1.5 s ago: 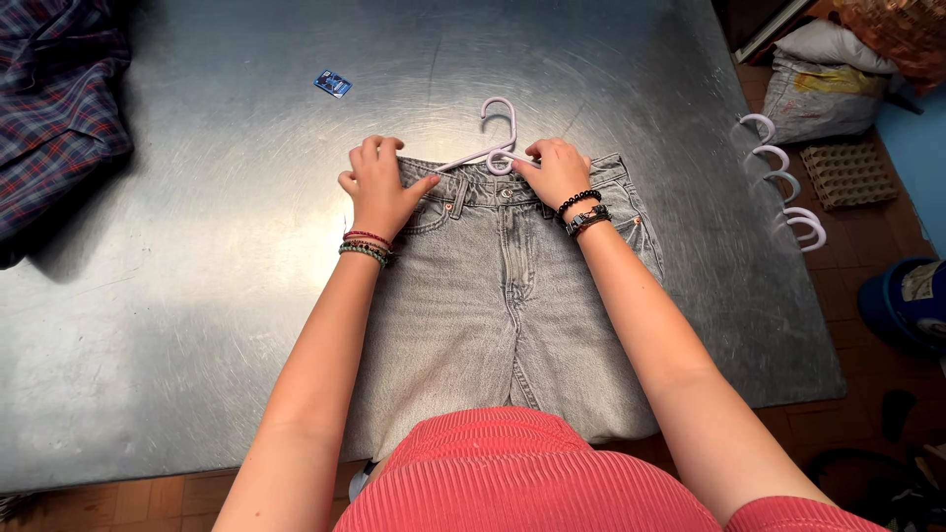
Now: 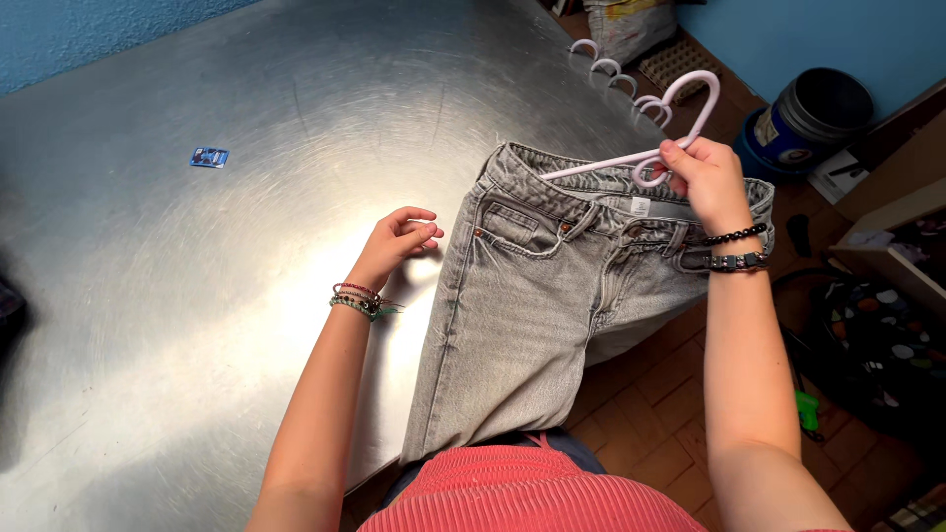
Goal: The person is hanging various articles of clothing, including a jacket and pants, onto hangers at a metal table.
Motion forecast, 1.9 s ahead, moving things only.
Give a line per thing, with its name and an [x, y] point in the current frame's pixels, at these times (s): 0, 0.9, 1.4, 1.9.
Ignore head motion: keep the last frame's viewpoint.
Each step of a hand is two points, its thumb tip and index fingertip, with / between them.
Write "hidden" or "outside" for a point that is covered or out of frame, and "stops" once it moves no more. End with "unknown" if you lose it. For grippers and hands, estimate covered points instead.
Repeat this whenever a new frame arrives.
gray denim jeans: [584, 296] [843, 295] [870, 202] hidden
pale lilac plastic hanger: [655, 157] outside outside hidden
left hand: [439, 226]/[435, 216] [542, 156]/[533, 162] [561, 117]/[558, 127] [556, 114]/[552, 120]
right hand: [660, 142]/[659, 166] outside outside unknown

